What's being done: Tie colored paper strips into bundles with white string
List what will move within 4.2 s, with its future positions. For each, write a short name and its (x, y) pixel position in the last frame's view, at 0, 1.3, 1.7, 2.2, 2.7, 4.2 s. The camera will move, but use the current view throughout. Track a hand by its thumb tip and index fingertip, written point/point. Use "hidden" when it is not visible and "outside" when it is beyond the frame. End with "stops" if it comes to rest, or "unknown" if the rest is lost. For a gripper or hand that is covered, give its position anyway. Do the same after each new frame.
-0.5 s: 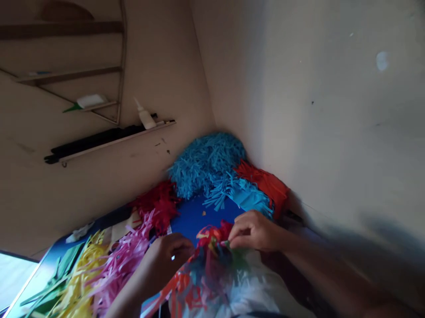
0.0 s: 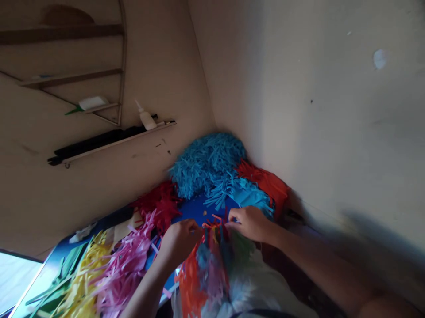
multicolored paper strip bundle: (209, 263) (220, 288) (190, 312) hidden hidden (196, 256)
white string: (216, 226) (224, 258) (201, 263) hidden hidden hidden
left hand: (197, 228)/(196, 237) (227, 263)/(221, 262) (200, 268)/(205, 273) unknown
right hand: (227, 225)/(228, 222) (227, 259)/(228, 263) (202, 263)/(204, 265) unknown

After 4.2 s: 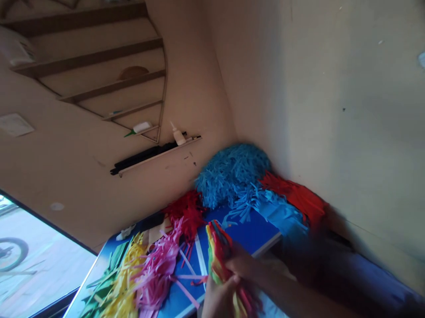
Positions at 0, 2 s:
multicolored paper strip bundle: (224, 265) (186, 247)
left hand: (235, 275)/(229, 256) (196, 248)/(192, 245)

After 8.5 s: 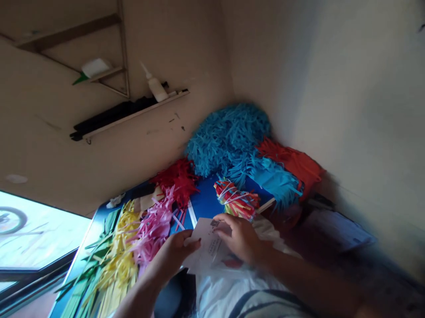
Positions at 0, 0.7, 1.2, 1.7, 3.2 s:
printed white paper sheet: (212, 247) (223, 266) (241, 284) (235, 255) (234, 269)
left hand: (204, 243)/(203, 243) (189, 275)/(193, 264) outside/(201, 282) (201, 259)/(201, 264) (199, 281)/(214, 262)
right hand: (216, 231)/(212, 219) (259, 267)/(245, 255) (227, 281)/(212, 238) (221, 246)/(214, 227) outside/(209, 254)

